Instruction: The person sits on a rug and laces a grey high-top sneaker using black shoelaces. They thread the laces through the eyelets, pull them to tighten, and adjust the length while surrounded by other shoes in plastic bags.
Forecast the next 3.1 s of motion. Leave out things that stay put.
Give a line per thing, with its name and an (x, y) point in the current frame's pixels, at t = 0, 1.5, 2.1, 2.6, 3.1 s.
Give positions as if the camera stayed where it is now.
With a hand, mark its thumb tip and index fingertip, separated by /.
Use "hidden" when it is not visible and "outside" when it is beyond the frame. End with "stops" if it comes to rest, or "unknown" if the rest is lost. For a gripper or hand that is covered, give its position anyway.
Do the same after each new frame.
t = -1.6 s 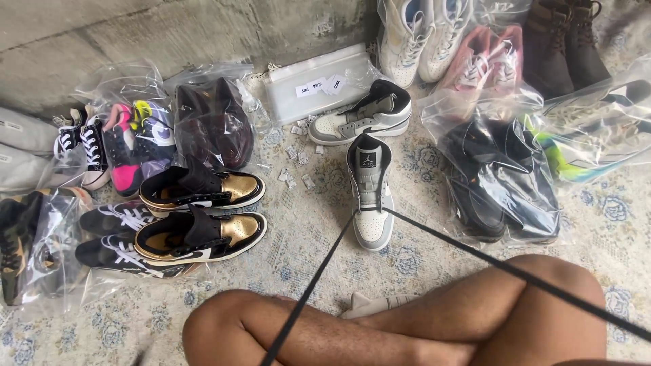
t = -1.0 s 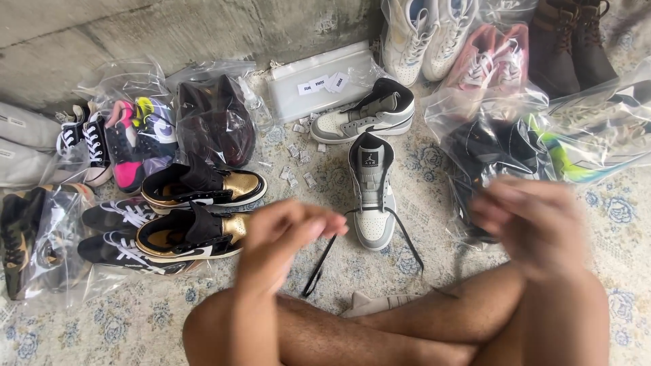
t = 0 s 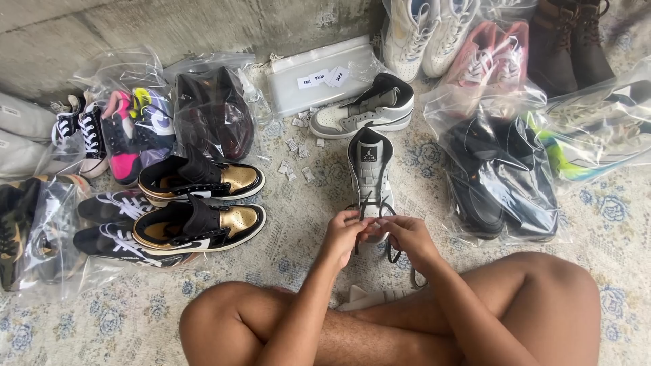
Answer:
left hand: (364, 223)/(357, 214) (392, 235)/(390, 227) (374, 213)/(379, 217) (375, 213)/(377, 212) (372, 208)/(375, 207)
right hand: (382, 221)/(375, 220) (384, 213)/(381, 219) (368, 220)/(363, 221) (371, 221)/(366, 225) (365, 225)/(364, 239)

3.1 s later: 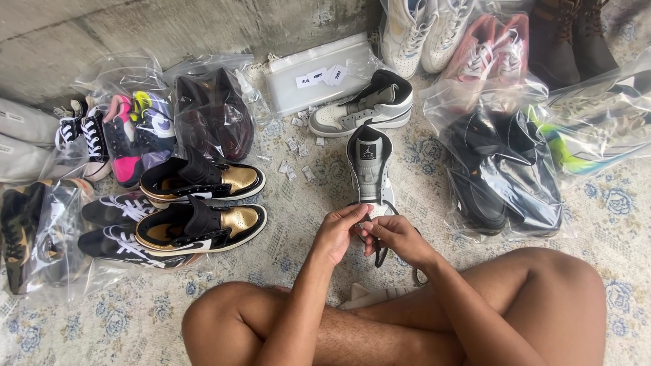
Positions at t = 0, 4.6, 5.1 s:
black shoelace: (376, 204) (319, 250) (367, 254)
right hand: (364, 223)/(363, 238) (337, 281)/(329, 258) (404, 362)/(397, 362)

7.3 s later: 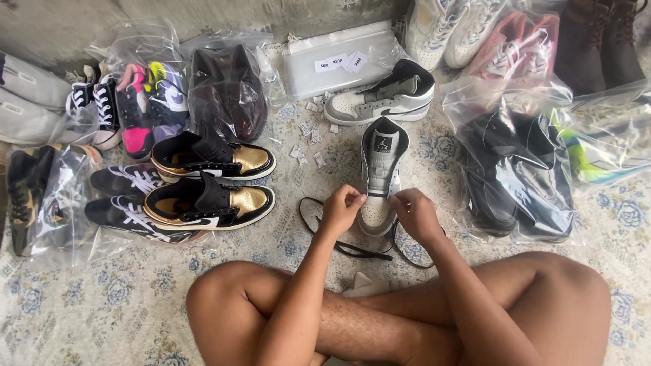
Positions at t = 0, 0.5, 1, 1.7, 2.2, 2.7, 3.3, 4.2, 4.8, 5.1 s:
black shoelace: (377, 196) (375, 195) (375, 197) (371, 201) (363, 198) (365, 190) (371, 193) (375, 195) (374, 198) (371, 210)
left hand: (365, 197)/(359, 196) (359, 196)/(356, 198) (359, 206)/(363, 211) (310, 227)/(320, 238) (196, 293)/(218, 303) (294, 189)/(310, 188) (333, 220)/(319, 223) (359, 206)/(352, 212) (382, 218)/(378, 210) (352, 200)/(353, 201)
right hand: (392, 199)/(395, 199) (393, 198)/(395, 200) (395, 209)/(388, 217) (461, 238)/(446, 251) (585, 298)/(545, 320) (487, 219)/(465, 217) (404, 211)/(416, 235) (395, 210)/(397, 218) (379, 229)/(381, 237) (399, 222)/(395, 233)

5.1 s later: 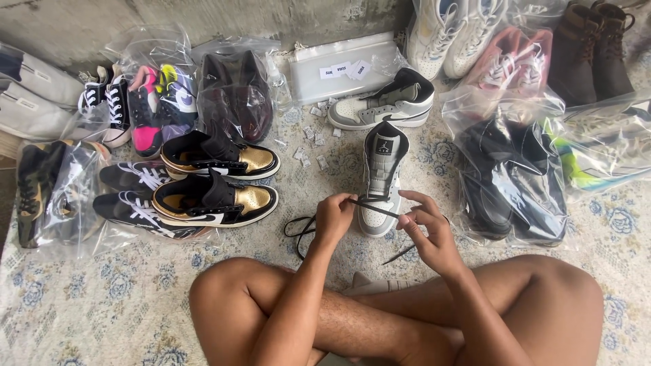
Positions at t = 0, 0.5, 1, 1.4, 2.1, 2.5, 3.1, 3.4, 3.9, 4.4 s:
black shoelace: (374, 207) (380, 199) (364, 207) (376, 198) (359, 212) (379, 201) (368, 207) (381, 203) (372, 199) (385, 196)
left hand: (356, 199)/(356, 201) (383, 213)/(388, 207) (316, 203)/(315, 199) (381, 221)/(380, 223) (311, 208)/(305, 209) (380, 222)/(382, 217) (333, 205)/(342, 197) (383, 223)/(387, 208) (388, 239)/(395, 248) unknown
right hand: (402, 217)/(398, 228) (391, 217)/(389, 227) (398, 213)/(395, 225) (386, 219)/(385, 229) (393, 213)/(394, 226) (390, 215)/(390, 226) (394, 211)/(394, 222) (390, 215)/(392, 228) (388, 231)/(372, 200) (353, 305)/(321, 269)

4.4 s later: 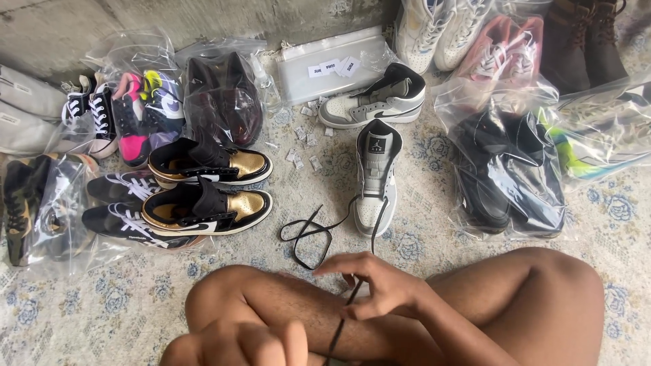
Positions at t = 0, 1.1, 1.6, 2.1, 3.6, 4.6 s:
right hand: (347, 311)/(314, 275) (433, 235)/(433, 251) (384, 231)/(376, 202) (366, 240)/(359, 237) (383, 225)/(378, 198) (383, 211)/(377, 208)

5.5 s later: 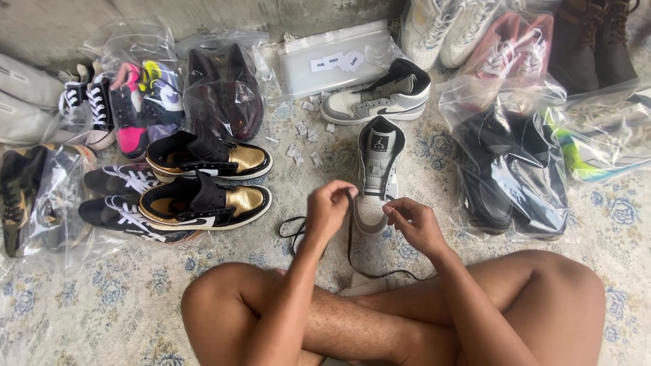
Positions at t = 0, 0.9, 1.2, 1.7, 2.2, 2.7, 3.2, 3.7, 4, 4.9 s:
left hand: (356, 194)/(358, 191) (355, 185)/(356, 184) (356, 185)/(357, 182) (360, 188)/(359, 186) stops
right hand: (386, 211)/(384, 211) (387, 183)/(379, 178) (383, 185)/(376, 179) (382, 189)/(375, 182) (377, 188)/(371, 182) (374, 190)/(369, 184) (372, 191)/(370, 185) (371, 189)/(370, 182) (372, 189)/(368, 183) (382, 193)/(384, 188)

